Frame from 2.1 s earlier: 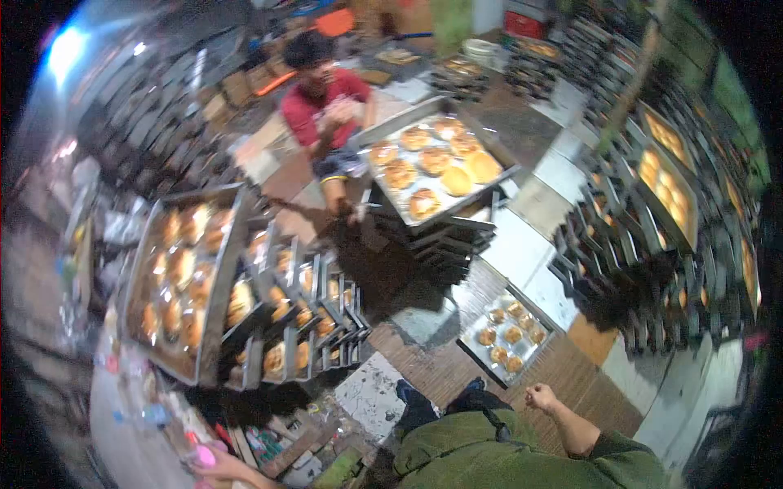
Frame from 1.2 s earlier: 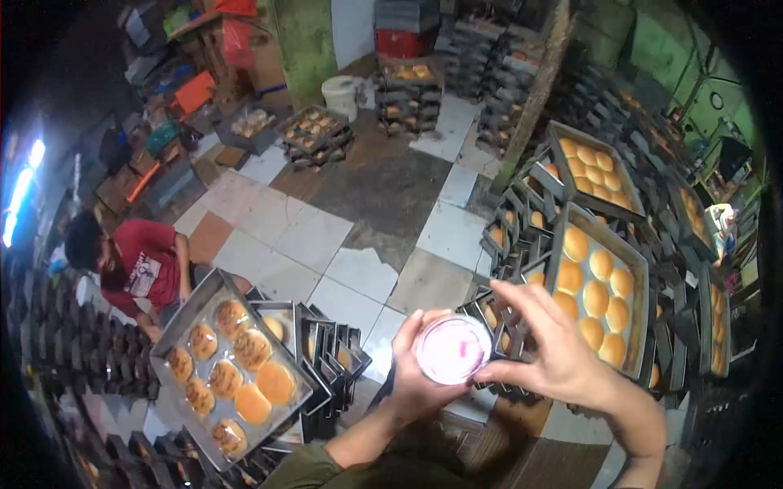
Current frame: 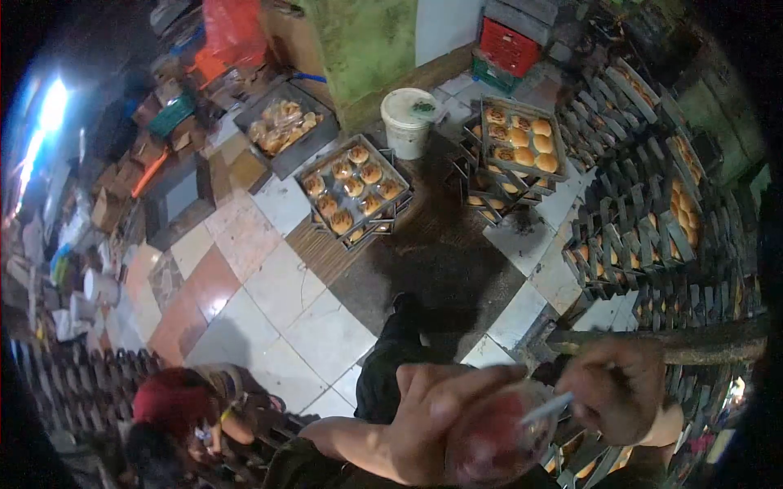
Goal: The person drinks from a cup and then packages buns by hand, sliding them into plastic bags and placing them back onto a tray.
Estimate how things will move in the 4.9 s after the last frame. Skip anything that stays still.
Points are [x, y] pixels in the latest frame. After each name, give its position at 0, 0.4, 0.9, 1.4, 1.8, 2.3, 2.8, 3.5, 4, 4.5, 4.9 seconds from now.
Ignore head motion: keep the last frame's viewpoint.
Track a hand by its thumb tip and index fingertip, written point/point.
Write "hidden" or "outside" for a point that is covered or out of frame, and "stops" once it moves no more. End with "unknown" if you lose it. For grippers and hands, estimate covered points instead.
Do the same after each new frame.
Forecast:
pink drink cup with straw: [499, 438] [509, 101] [524, 15] outside outside [503, 27] [503, 54] [423, 111] [426, 113] hidden hidden
stack of clear plastic bags: [423, 109] [423, 109] [423, 109] [423, 109] [423, 109] [423, 109] [423, 109] [434, 129] [440, 121] stops
left hand: [534, 442]/[499, 371] [521, 30]/outside outside outside outside [511, 20]/[519, 4] [509, 52]/[518, 47] [428, 108]/[433, 105] [434, 108]/[434, 105] [460, 77]/[472, 78] [457, 79]/[457, 89]
right hand: [573, 377]/[563, 384] [564, 70]/[564, 57] [530, 20]/[529, 20] outside/[539, 1] [574, 19]/[566, 20] [454, 175]/[452, 182] [460, 117]/[460, 125] [431, 123]/[436, 130] [433, 110]/[438, 114] [451, 104]/[454, 106] [454, 88]/[462, 91]

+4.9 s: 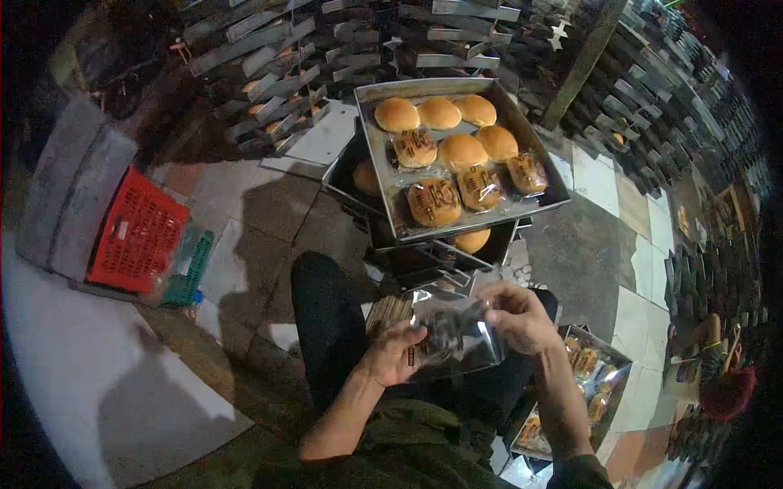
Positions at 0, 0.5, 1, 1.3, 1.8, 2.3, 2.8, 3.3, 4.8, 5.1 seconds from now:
round golden bun: [462, 153] [462, 153] [462, 153] [462, 153] [471, 155] [484, 248] [403, 296] [324, 259] [372, 354] [366, 347]
clear printed plastic bag: [453, 334] [434, 215] [428, 228] [413, 256] [391, 247] [436, 280] [411, 297] [349, 265] [379, 357] [367, 340]
left hand: [418, 322]/[439, 309] [367, 261]/[374, 265] [354, 208]/[368, 204] [357, 216]/[366, 212] [342, 217]/[352, 210] [398, 247]/[396, 228] [330, 276]/[340, 228] [262, 248]/[298, 232] [330, 335]/[323, 328] [334, 308]/[332, 310]
right hand: [489, 313]/[484, 286] [467, 134]/[472, 140] [446, 111]/[447, 128] [457, 136]/[464, 149] [467, 150]/[465, 136] [502, 231]/[500, 215] [378, 394]/[380, 313] [325, 315]/[309, 297] [376, 335]/[382, 332] [387, 303]/[391, 309]

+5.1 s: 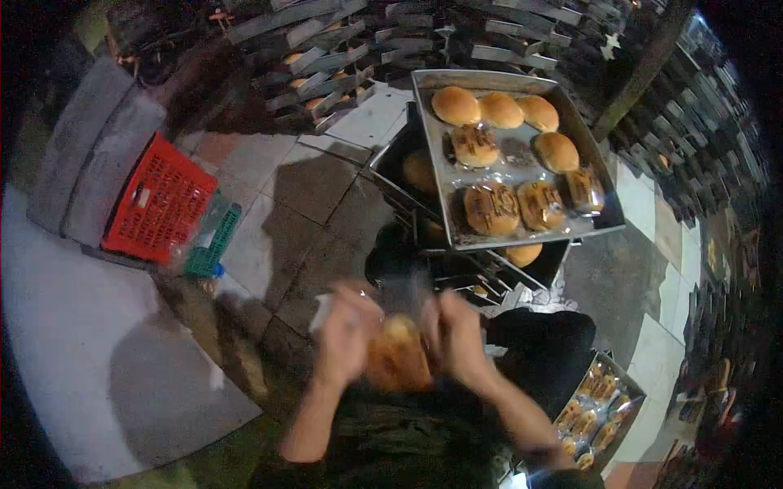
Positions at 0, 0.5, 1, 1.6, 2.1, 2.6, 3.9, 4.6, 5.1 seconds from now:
round golden bun: [398, 355] [428, 307] [520, 134] stops
round golden bun: [557, 152] [557, 152] [557, 152] [557, 152] [557, 152] [579, 141] [363, 247] [389, 246] [395, 359]
clear printed plastic bag: [398, 346] [428, 309] [520, 134] stops
clear printed plastic bag: hidden hidden hidden [466, 348] [448, 270] [460, 294] [377, 257] [389, 245] [400, 359]
left hand: [376, 321]/[374, 322] [328, 347]/[335, 342] [400, 349]/[383, 320] [442, 375]/[448, 356] [425, 241]/[425, 247] [425, 266]/[422, 255] [308, 231]/[347, 210] [341, 236]/[383, 214] [362, 333]/[358, 332]
right hand: [434, 319]/[437, 326] [435, 326]/[454, 282] [450, 374]/[443, 352] [516, 334]/[511, 339] [569, 131]/[572, 143] [590, 116]/[584, 117] [409, 395]/[392, 380] [519, 476]/[487, 476] [407, 314]/[408, 321]

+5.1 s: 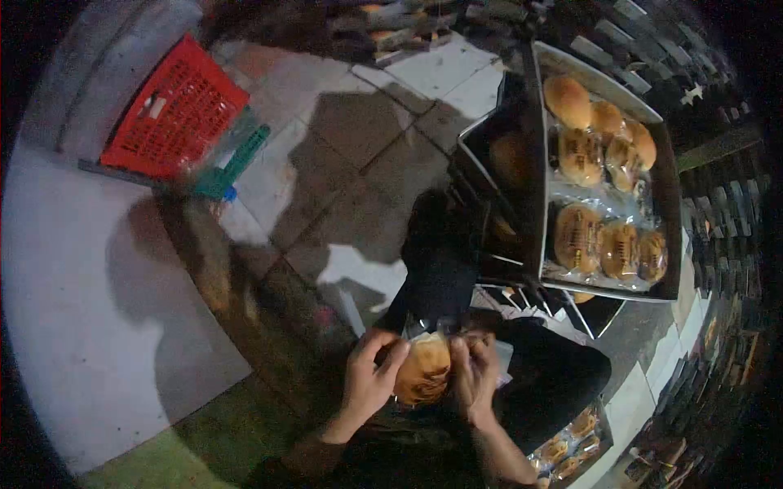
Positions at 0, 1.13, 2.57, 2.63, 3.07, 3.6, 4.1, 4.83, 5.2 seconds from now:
round golden bun: [423, 368] [533, 288] [657, 199] stops
round golden bun: [568, 100] [568, 100] [568, 100] [567, 100] [619, 101] [593, 369] [488, 327] [470, 258] [525, 301]
clear printed plastic bag: [423, 362] [524, 282] [657, 199] stops
clear printed plastic bag: hidden hidden [477, 239] [469, 237] [470, 250] [536, 328] [477, 309] [466, 250] [516, 290]
left hand: [402, 345]/[395, 339] [287, 421]/[294, 416] [464, 252]/[455, 253] [453, 246]/[451, 244] [452, 238]/[455, 236] [498, 386]/[454, 312] [456, 353]/[493, 250] [418, 253]/[482, 223] [483, 358]/[567, 321]
right hand: [463, 339]/[458, 342] [591, 336]/[634, 295] [615, 92]/[615, 99] [586, 73]/[591, 75] [628, 97]/[625, 82] [627, 401]/[630, 370] [431, 463]/[480, 391] [521, 398]/[533, 391] [564, 463]/[655, 377]

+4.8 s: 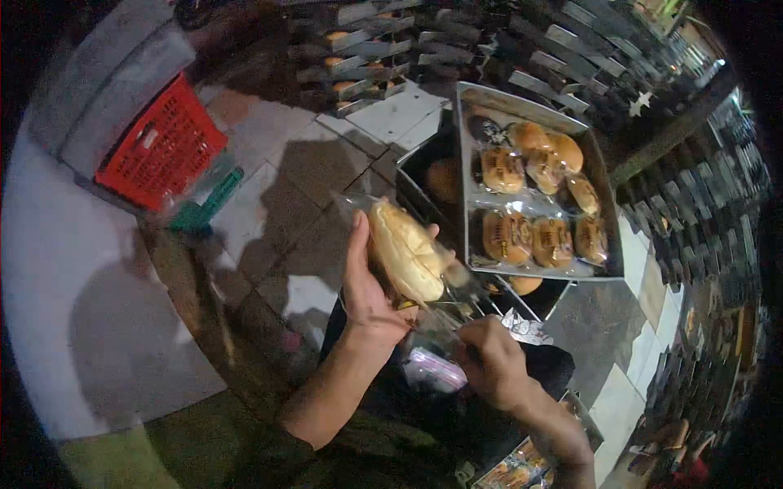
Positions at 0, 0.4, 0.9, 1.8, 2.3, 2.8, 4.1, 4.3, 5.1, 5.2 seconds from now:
round golden bun: [405, 251] [456, 281] [382, 361] [394, 338] [425, 277] [479, 121] stops
clear printed plastic bag: [407, 253] [452, 281] [387, 359] [394, 338] [431, 281] [479, 121] stops
left hand: [347, 214]/[392, 200] [395, 279]/[471, 264] [351, 314]/[351, 316] [278, 363]/[289, 344] [331, 204]/[383, 196] [367, 321]/[373, 300] [422, 346]/[428, 330] [435, 378]/[439, 346] [373, 266]/[396, 264] [379, 251]/[399, 251]
right hand: [456, 347]/[461, 334] [511, 400]/[575, 305] [409, 318]/[407, 327] [429, 350]/[450, 306] [475, 262]/[491, 215] [449, 354]/[446, 344] [425, 389]/[430, 378] [446, 376]/[444, 363] [532, 110]/[528, 110] [528, 125]/[529, 121]

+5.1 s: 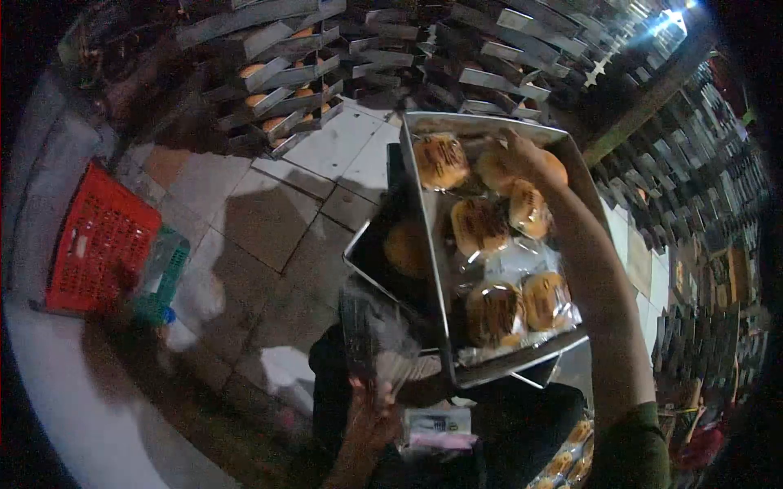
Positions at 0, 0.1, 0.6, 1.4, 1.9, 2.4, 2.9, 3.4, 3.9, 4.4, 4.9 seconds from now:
round golden bun: [499, 169] [501, 168] [572, 368] [491, 469] outside [446, 453] [351, 394] [391, 462] [379, 436] [432, 451] [373, 477]
clear printed plastic bag: [377, 336] [365, 338] [447, 399] [440, 487] outside [436, 466] [339, 405] [383, 471] [379, 447] [433, 468] [364, 482]
left hand: [347, 382]/[372, 381] [349, 375]/[372, 380] [392, 413]/[410, 414] [387, 479]/[391, 472] outside/[364, 448] [388, 480]/[437, 413] [298, 383]/[341, 372] [322, 461]/[356, 423] [314, 433]/[349, 405] [332, 474]/[393, 445] [339, 472]/[336, 467]
right hand: [504, 132]/[498, 131] [502, 155]/[500, 146] [614, 350]/[587, 305] [530, 488]/[515, 440] outside outside/[455, 474] [387, 457]/[375, 444] outside outside/[452, 478] outside/[499, 475] [394, 471]/[394, 469]

